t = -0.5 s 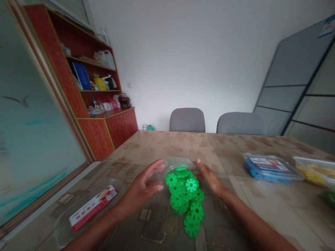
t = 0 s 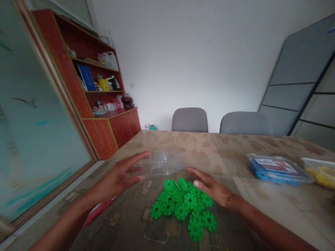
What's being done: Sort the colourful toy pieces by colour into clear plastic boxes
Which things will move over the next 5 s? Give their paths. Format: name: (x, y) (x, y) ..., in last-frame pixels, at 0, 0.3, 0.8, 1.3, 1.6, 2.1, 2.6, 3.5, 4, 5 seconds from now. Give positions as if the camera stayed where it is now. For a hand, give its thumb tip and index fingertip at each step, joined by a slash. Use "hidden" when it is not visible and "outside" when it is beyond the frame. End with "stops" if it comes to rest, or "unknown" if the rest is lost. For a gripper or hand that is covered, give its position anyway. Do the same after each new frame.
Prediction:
clear plastic box: (161, 165) (137, 136) (138, 145) (141, 149) stops
green flower-shaped toy pieces: (183, 204) (180, 203) (147, 188) (150, 186) (150, 186) (151, 187) (134, 188) (134, 185) stops
clear plastic box: (277, 172) (277, 172) (277, 172) (277, 172) (277, 172) (277, 172) (277, 172) (277, 172) (277, 172) (202, 214)
clear lid with peanut label: (276, 165) (276, 165) (276, 165) (276, 165) (276, 165) (276, 165) (276, 165) (276, 165) (276, 165) (200, 203)
blue flower-shaped toy pieces: (274, 176) (274, 176) (274, 176) (274, 176) (274, 176) (274, 176) (274, 176) (274, 176) (274, 176) (201, 221)
left hand: (143, 175)/(149, 154) (123, 146)/(117, 130) (127, 145)/(129, 145) (128, 166)/(127, 159) (103, 219)/(111, 193) (125, 183)/(128, 169) (136, 169)/(139, 167) (171, 190)/(176, 193) (249, 227)/(265, 228) (180, 179)/(182, 181)
right hand: (196, 184)/(188, 171) outside/(193, 192) (148, 207)/(149, 173) (170, 182)/(166, 169) (184, 223)/(178, 182) (166, 207)/(165, 178) (136, 187)/(139, 169) (254, 175)/(247, 174) (313, 169)/(302, 167) (227, 193)/(226, 199)

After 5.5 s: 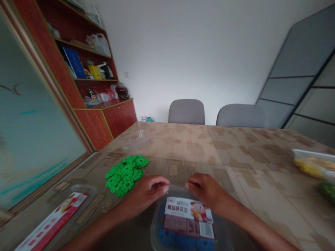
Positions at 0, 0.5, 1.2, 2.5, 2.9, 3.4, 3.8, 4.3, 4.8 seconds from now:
clear plastic box: (188, 226) (190, 232) (192, 234) (192, 234) (191, 237) (189, 236) (189, 235) (184, 232) (183, 233)
clear lid with peanut label: (188, 218) (190, 226) (194, 231) (195, 232) (194, 236) (192, 235) (191, 235) (186, 230) (184, 231)
blue flower-shaped toy pieces: (187, 240) (186, 247) hidden hidden hidden hidden hidden hidden hidden
left hand: (169, 187)/(170, 187) (166, 193)/(162, 195) (174, 200)/(170, 200) (171, 207)/(172, 200) (169, 213)/(168, 208) (168, 216)/(165, 209) (169, 218)/(166, 211) (167, 203)/(162, 200) (164, 209)/(158, 203)
right hand: (187, 185)/(196, 195) (187, 192)/(188, 201) (185, 197)/(182, 202) (181, 205)/(184, 206) (180, 214)/(181, 213) (176, 212)/(181, 215) (175, 212)/(190, 215) (187, 212)/(185, 208) (181, 210)/(182, 207)

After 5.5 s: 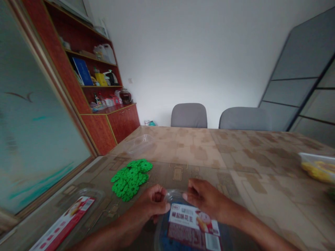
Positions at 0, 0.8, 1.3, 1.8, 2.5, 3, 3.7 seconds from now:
clear plastic box: (191, 229) (198, 231) (199, 231) (199, 231) (199, 227) (197, 216) (197, 216)
clear lid with peanut label: (193, 225) (201, 226) (201, 227) (201, 227) (198, 221) (196, 207) (200, 203)
blue flower-shaped toy pieces: (183, 243) (189, 246) (190, 246) (190, 245) (194, 241) (196, 226) (194, 219)
left hand: (171, 206)/(166, 200) (179, 203)/(174, 200) (181, 204)/(175, 196) (179, 202)/(176, 201) (175, 197)/(166, 203) (175, 187)/(170, 198) (166, 187)/(174, 199)
right hand: (186, 197)/(194, 200) (175, 192)/(175, 195) (181, 195)/(183, 198) (179, 191)/(180, 196) (207, 198)/(218, 208) (202, 184)/(208, 193) (206, 178)/(211, 189)

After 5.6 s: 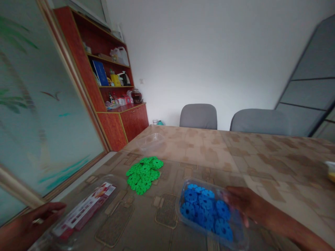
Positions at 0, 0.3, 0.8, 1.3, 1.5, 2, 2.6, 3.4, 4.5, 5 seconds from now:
clear plastic box: (208, 213) (206, 210) (165, 197) (128, 153) (132, 155) (139, 151) (166, 146) (179, 139) stops
blue flower-shaped toy pieces: (205, 210) (203, 208) (164, 194) (128, 151) (136, 163) (144, 175) (148, 176) stops
clear box of red toy pieces: hidden hidden hidden hidden hidden hidden hidden hidden outside (329, 247)
clear lid with red and white label: hidden hidden hidden hidden hidden hidden hidden hidden outside (328, 234)
right hand: (223, 195)/(232, 209) (217, 187)/(225, 199) (182, 174)/(188, 184) (168, 179)/(168, 165) (164, 181)/(165, 163) (151, 187)/(155, 165) (187, 157)/(184, 140) (186, 145)/(187, 142) unknown

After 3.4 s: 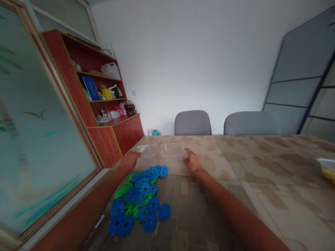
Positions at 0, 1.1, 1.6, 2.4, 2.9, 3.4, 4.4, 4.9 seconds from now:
clear lid with red and white label: hidden outside (334, 248) (211, 240) (211, 244) (211, 244) (212, 245) outside
left hand: (141, 159)/(140, 155) outside outside (188, 213)/(192, 208) (188, 213)/(188, 212) (188, 214)/(188, 214) (187, 213)/(188, 213) (184, 226)/(186, 219)

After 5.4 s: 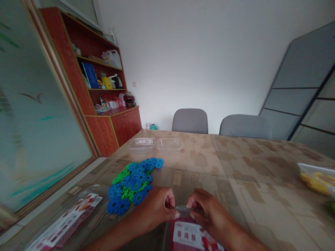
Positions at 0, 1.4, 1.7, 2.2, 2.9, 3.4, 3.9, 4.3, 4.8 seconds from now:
clear box of red toy pieces: (195, 238) outside outside outside outside outside outside (197, 249) outside
clear lid with red and white label: (196, 236) outside outside (203, 250) (217, 218) (200, 228) (103, 164) (101, 171) (98, 178)
left hand: (176, 214)/(174, 210) (176, 229)/(180, 228) (177, 227)/(178, 225) (188, 206)/(185, 207) (183, 197)/(198, 203) (180, 190)/(184, 183) (93, 162)/(84, 146) unknown
right hand: (196, 215)/(191, 213) (191, 226)/(191, 227) (187, 224)/(195, 226) (190, 212)/(207, 221) (212, 179)/(219, 193) (200, 192)/(205, 205) (208, 204)/(214, 210) (205, 223)/(211, 228) (203, 221)/(222, 226)

